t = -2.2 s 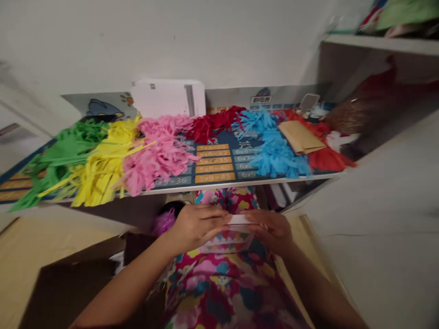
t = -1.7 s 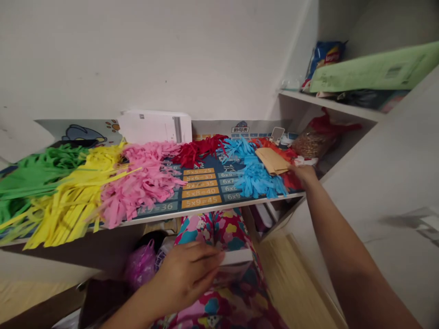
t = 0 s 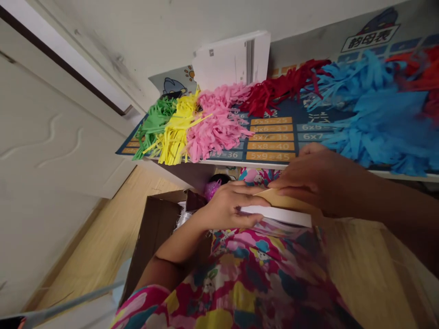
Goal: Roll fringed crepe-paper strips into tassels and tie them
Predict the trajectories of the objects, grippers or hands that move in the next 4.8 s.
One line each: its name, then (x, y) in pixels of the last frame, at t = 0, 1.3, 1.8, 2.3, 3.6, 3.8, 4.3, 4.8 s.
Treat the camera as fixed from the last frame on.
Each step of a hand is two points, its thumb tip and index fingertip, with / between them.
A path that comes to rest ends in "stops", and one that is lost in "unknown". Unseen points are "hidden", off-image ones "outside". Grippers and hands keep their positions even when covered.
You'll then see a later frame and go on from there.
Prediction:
white printed tassel package: (276, 221) (282, 215) (281, 215) (280, 216) (286, 221) (288, 223) (288, 223) (284, 215)
tan folded sheet: (285, 200) (277, 195) (275, 195) hidden hidden (294, 202) (292, 203) hidden
left hand: (264, 216)/(270, 208) (271, 212)/(278, 202) (272, 211)/(282, 202) (269, 211)/(280, 205) (273, 214)/(283, 207) (276, 217)/(286, 210) (274, 215)/(284, 208) (273, 209)/(282, 202)
right hand: (277, 185)/(279, 193) (288, 192)/(280, 196) (290, 194)/(282, 196) (293, 194)/(282, 194) unknown

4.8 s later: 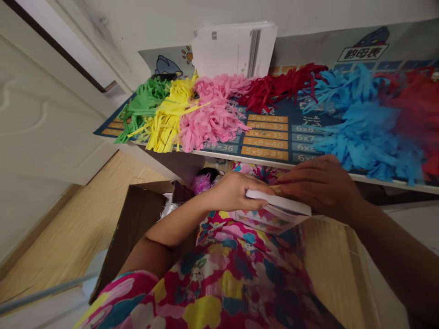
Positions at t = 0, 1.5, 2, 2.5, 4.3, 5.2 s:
white printed tassel package: (276, 209) (262, 205) (266, 204) (270, 205) (261, 181) (258, 179)
left hand: (266, 203)/(274, 198) (259, 200)/(271, 190) (261, 201)/(269, 193) (260, 199)/(272, 195) (244, 195)/(256, 191) (242, 191)/(253, 186)
right hand: (289, 190)/(280, 191) (271, 200)/(302, 166) (276, 199)/(301, 171) (278, 200)/(309, 170) (315, 236)/(321, 221) (271, 189)/(271, 190)

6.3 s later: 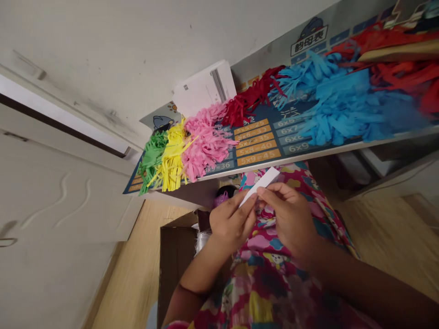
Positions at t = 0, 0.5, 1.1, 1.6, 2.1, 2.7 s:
white printed tassel package: (259, 187) (258, 188) (254, 202) (260, 203) (295, 196) (271, 203)
left hand: (252, 208)/(259, 197) (249, 205)/(256, 196) (250, 206)/(241, 192) (236, 199)/(237, 190) (241, 187)/(242, 185) (252, 224)/(243, 201)
right hand: (257, 188)/(262, 193) (257, 195)/(269, 190) (254, 204)/(257, 197) (286, 218)/(284, 206) (331, 206)/(331, 199) (275, 220)/(273, 202)

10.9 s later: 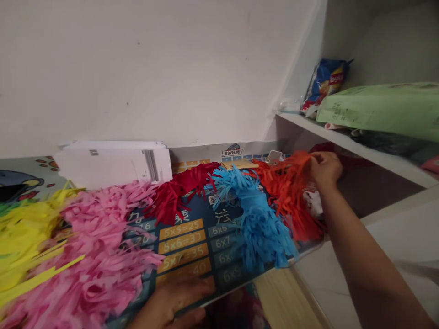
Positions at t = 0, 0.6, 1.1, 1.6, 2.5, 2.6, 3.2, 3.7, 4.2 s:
orange fringed crepe-paper strip: (295, 183) (225, 199) (153, 207) (182, 235) (198, 262) (199, 263) (201, 257) (201, 258) (205, 251)
left hand: (204, 304)/(215, 289) (225, 204)/(217, 182) (116, 219)/(131, 193) (159, 267)/(171, 240) (186, 274)/(187, 277) (187, 269)/(186, 277) (188, 258)/(182, 266) (187, 258)/(182, 262) (196, 275)/(196, 264)
right hand: (311, 157)/(308, 156) (231, 184)/(226, 182) (145, 273)/(131, 239) (194, 245)/(183, 232) (210, 258)/(210, 263) (209, 253)/(211, 259) (207, 244)/(214, 249) (205, 243)/(214, 245) (219, 248)/(213, 251)

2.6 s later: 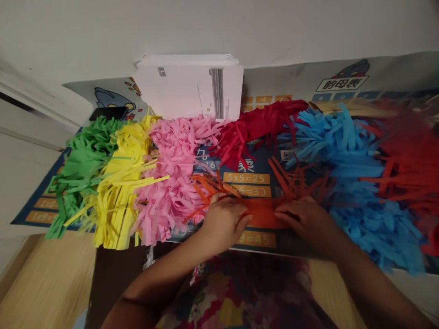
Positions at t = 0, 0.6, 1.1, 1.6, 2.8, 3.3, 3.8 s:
orange fringed crepe-paper strip: (261, 213) (262, 207) (261, 207) (270, 205) (260, 208) stops
left hand: (250, 214)/(247, 218) (249, 202)/(242, 206) (248, 202)/(242, 202) (258, 222)/(257, 212) (247, 210)/(243, 212) (249, 205)/(240, 210) (257, 218)/(253, 210)
right hand: (276, 209)/(273, 213) (272, 198)/(276, 204) (269, 196)/(276, 199) (291, 210)/(280, 209) (276, 207)/(277, 212) (273, 200)/(283, 209) (275, 209)/(274, 216)

